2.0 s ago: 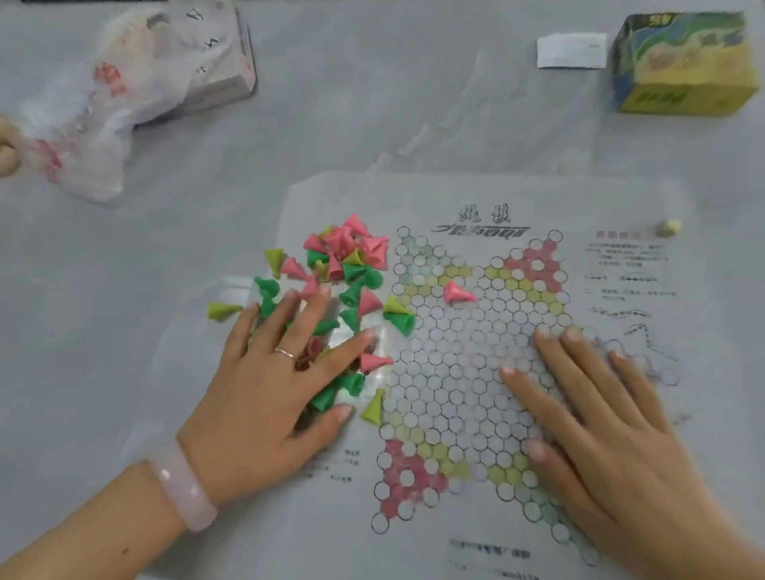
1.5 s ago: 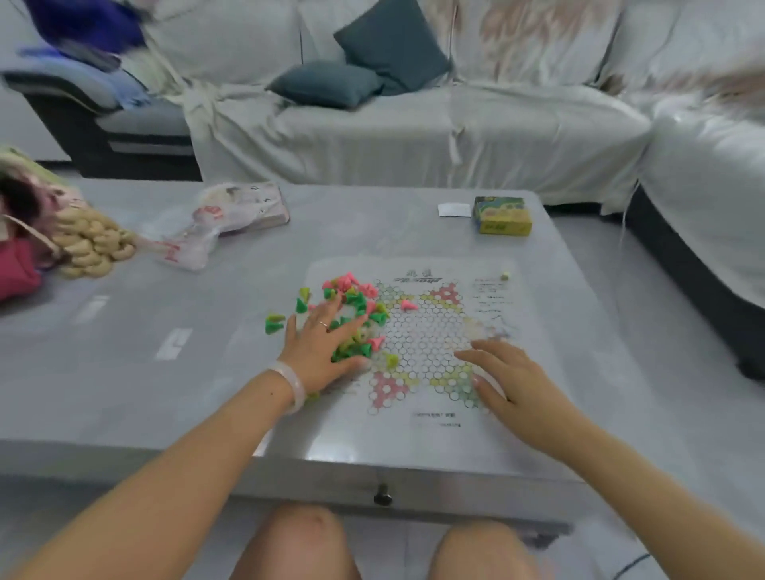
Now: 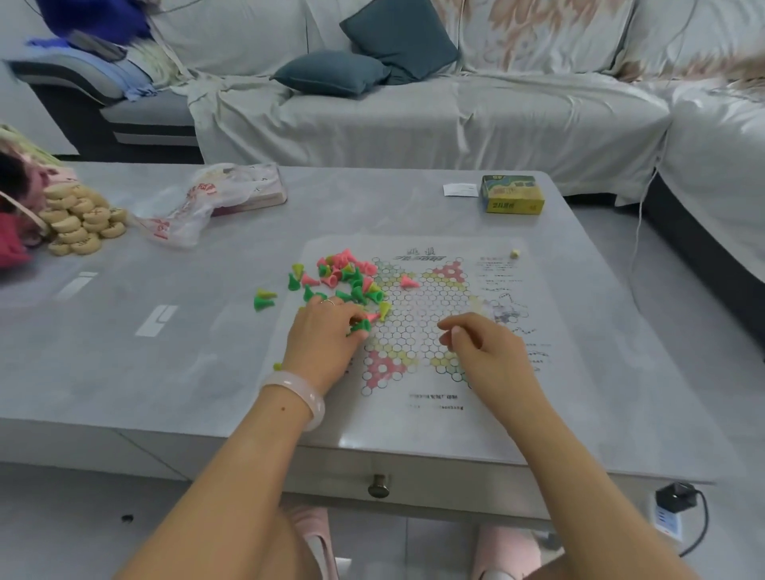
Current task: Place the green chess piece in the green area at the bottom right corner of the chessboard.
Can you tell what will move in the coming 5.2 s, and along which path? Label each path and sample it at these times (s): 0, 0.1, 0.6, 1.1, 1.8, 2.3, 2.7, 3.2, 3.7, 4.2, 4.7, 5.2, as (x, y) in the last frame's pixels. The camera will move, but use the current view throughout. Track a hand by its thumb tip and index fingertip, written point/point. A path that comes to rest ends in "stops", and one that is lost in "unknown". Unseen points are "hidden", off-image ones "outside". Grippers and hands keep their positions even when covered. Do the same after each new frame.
green cone piece: (362, 325) (353, 322) (400, 342) (455, 327) (503, 384) (492, 389) stops
yellow-green cone piece: hidden hidden hidden hidden hidden hidden hidden (340, 314) (417, 334) (393, 346) (383, 338) (383, 338)
green cone piece: hidden hidden hidden hidden hidden hidden hidden hidden hidden (319, 332) (306, 313) (390, 318)
left hand: (365, 321)/(364, 311) (373, 316)/(372, 306) (397, 329)/(411, 333) (342, 333)/(345, 309) (329, 322)/(330, 318) (337, 320)/(341, 315) (334, 316)/(339, 313) (343, 318)/(351, 293) (427, 338)/(425, 280) (322, 333)/(322, 315) (308, 316)/(308, 303) (391, 323)/(401, 293)
right hand: (459, 324)/(436, 321) (446, 332)/(425, 326) (399, 351)/(388, 325) (454, 328)/(446, 317) (509, 385)/(499, 382) (494, 385)/(488, 382) (492, 386)/(487, 384) (495, 375)/(487, 361) (423, 335)/(419, 329) (402, 333)/(394, 329) (404, 321)/(392, 307) (399, 312)/(393, 315)

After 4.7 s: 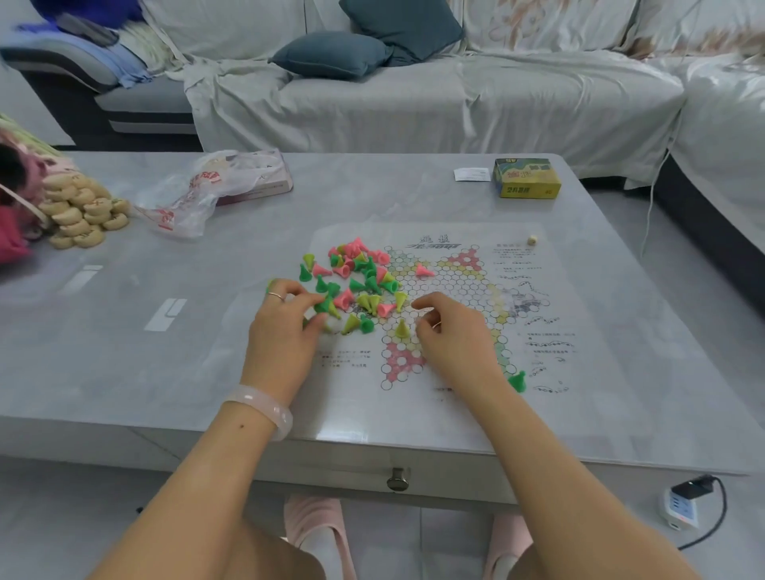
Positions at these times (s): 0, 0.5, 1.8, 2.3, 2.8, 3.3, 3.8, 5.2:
green cone piece: (323, 306) (414, 310) (511, 366) stops
green cone piece: hidden hidden (349, 326) (346, 328) (430, 313) (453, 331) (497, 365) (497, 374)
green cone piece: hidden hidden hidden hidden (394, 324) (417, 337) hidden hidden
left hand: (324, 308)/(323, 295) (412, 315)/(424, 284) (362, 318)/(356, 321) (354, 316)/(346, 316) (425, 313)/(435, 311) (452, 326)/(450, 324) (412, 315)/(411, 317) (419, 285)/(439, 296)
right hand: (424, 312)/(410, 298) (422, 303)/(416, 307) (520, 357)/(504, 356) (518, 355)/(502, 353) (498, 317)/(486, 304) (461, 319)/(459, 324) (491, 344)/(491, 348) (473, 326)/(459, 325)

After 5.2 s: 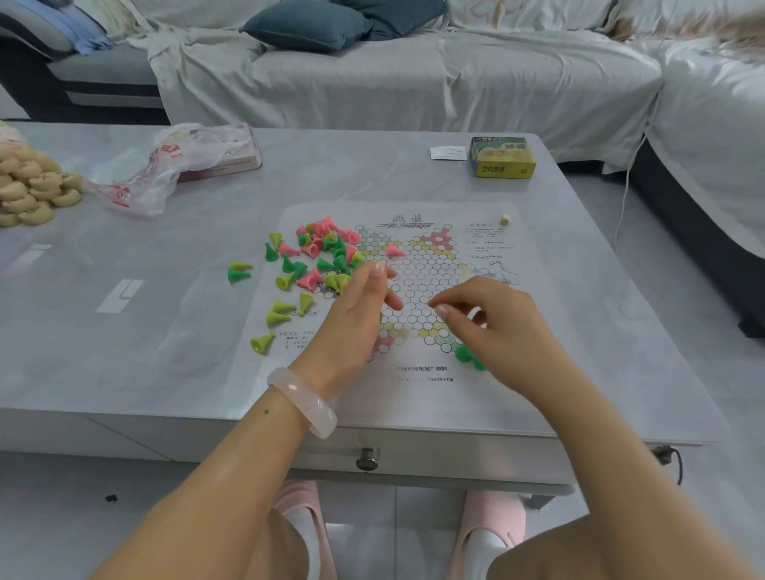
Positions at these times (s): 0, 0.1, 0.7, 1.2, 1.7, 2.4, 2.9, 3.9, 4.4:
green cone piece: hidden (388, 316) (411, 301) (429, 288) (518, 266) (477, 327) (475, 329) hidden hidden
green cone piece: hidden hidden hidden hidden hidden (276, 269) (269, 272) (407, 275) (404, 282)
left hand: (381, 260)/(405, 272) (376, 252)/(417, 255) (391, 259)/(394, 215) (296, 263)/(296, 247) (289, 256)/(296, 256) (275, 266)/(281, 259) (271, 271)/(274, 265) (405, 271)/(426, 266) (419, 290)/(438, 268)
right hand: (438, 303)/(424, 302) (413, 303)/(405, 306) (385, 300)/(376, 305) (430, 274)/(426, 277) (517, 256)/(514, 257) (478, 318)/(474, 318) (482, 323)/(474, 321) (413, 279)/(406, 276) (413, 285)/(404, 280)

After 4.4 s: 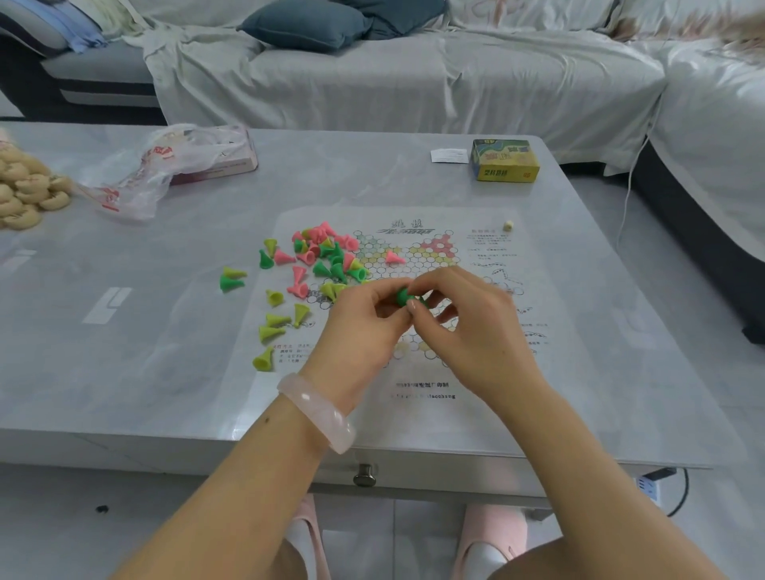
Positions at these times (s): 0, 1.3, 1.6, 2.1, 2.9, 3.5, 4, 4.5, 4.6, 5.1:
green cone piece: (404, 297) (455, 350) (460, 351) stops
green cone piece: hidden (389, 289) (387, 289) (384, 287) (450, 288) (477, 274) (492, 267) (461, 297) (456, 312) (443, 359)
green cone piece: hidden hidden hidden hidden hidden hidden (342, 251) (329, 271) (326, 278) (312, 271)
green cone piece: hidden hidden hidden hidden hidden hidden hidden (333, 284) (330, 289) (309, 296)
green cone piece: hidden hidden hidden hidden hidden hidden hidden (320, 284) (317, 304) (303, 307)
left hand: (419, 304)/(440, 281) (382, 281)/(399, 262) (382, 278)/(398, 259) (380, 276)/(397, 258) (384, 270)/(382, 276) (333, 260)/(348, 257) (336, 255)/(333, 252) (327, 264)/(341, 256) (323, 276)/(342, 266) (316, 265)/(321, 270)
right hand: (413, 299)/(404, 294) (457, 333)/(454, 334) (463, 334)/(461, 336) (463, 337)/(457, 337) (444, 292)/(437, 286) (465, 275)/(463, 271) (490, 265)/(490, 261) (468, 291)/(461, 288) (464, 305)/(457, 302) (443, 338)/(442, 335)

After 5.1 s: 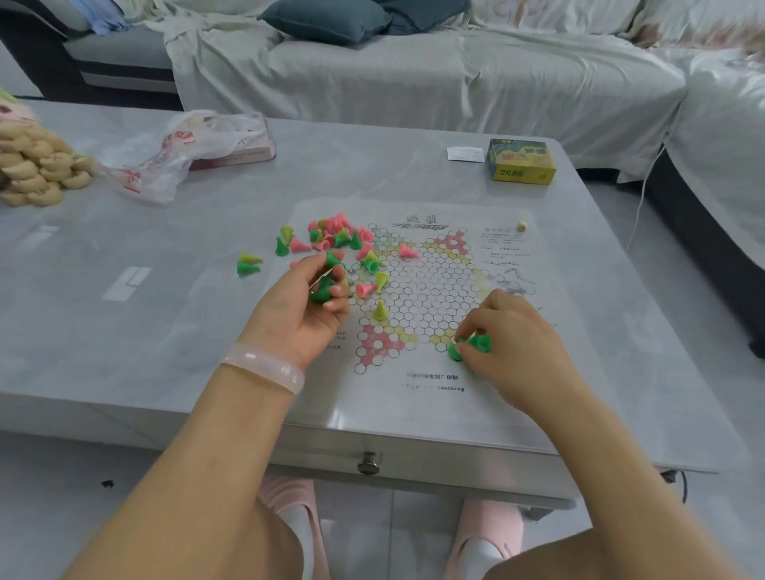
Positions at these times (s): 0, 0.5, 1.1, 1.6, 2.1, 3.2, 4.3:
green cone piece: (331, 259) (330, 259) (427, 295) (515, 269) (485, 321) hidden (485, 323)
green cone piece: (326, 283) (326, 284) hidden hidden (385, 300) (415, 279) (474, 294)
green cone piece: (320, 294) (320, 296) (357, 309) (387, 319) (378, 314) hidden hidden
left hand: (335, 254)/(340, 258) (333, 247)/(342, 257) (426, 303)/(428, 293) (407, 286)/(424, 275) (391, 291)/(411, 276) (435, 280)/(419, 293) (416, 259)/(420, 284)
right hand: (455, 332)/(454, 330) (456, 336)/(457, 335) (461, 280)/(447, 286) (524, 266)/(518, 263) (493, 311)/(483, 312) (430, 295)/(407, 267) (482, 281)/(480, 290)

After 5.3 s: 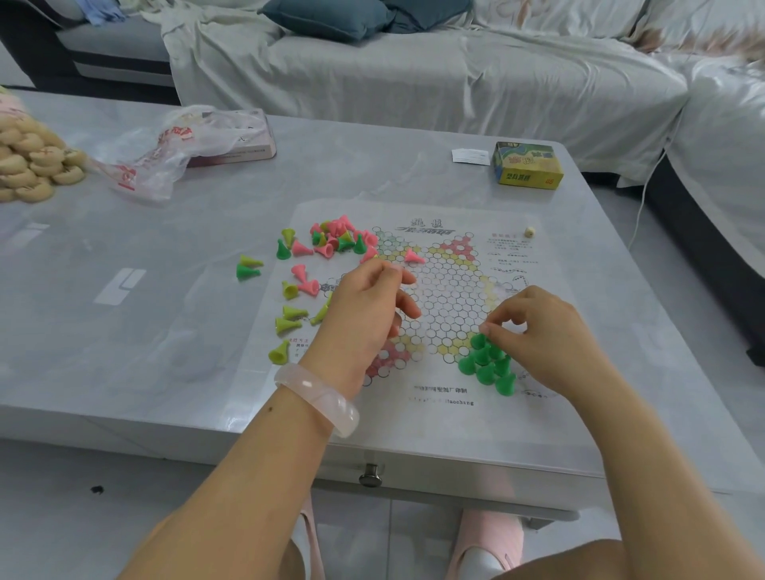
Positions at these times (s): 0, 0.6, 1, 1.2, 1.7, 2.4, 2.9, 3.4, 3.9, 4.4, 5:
green cone piece: hidden (405, 328) (423, 306) (441, 300) (444, 299) (446, 298) (494, 280) (472, 305) (467, 301) (464, 348) (462, 350)
green cone piece: (246, 273) (246, 273) (246, 273) hidden hidden hidden (389, 272) (438, 325) (428, 310) (417, 296) (417, 293)
left hand: (391, 268)/(415, 279) (402, 271)/(430, 282) (382, 257)/(392, 251) (256, 219)/(256, 202) (249, 266)/(247, 266) (286, 238)/(276, 244) (385, 243)/(386, 264) (451, 286)/(468, 304) (455, 289)/(461, 309) (416, 264)/(438, 268) (415, 268)/(435, 263)
right hand: (479, 319)/(479, 325) (405, 326)/(397, 310) (423, 299)/(419, 302) (444, 294)/(443, 293) (445, 291)/(444, 291) (451, 287)/(448, 287) (505, 272)/(508, 268) (473, 293)/(473, 291) (476, 287)/(477, 292) (465, 329)/(467, 336) (463, 332)/(466, 338)

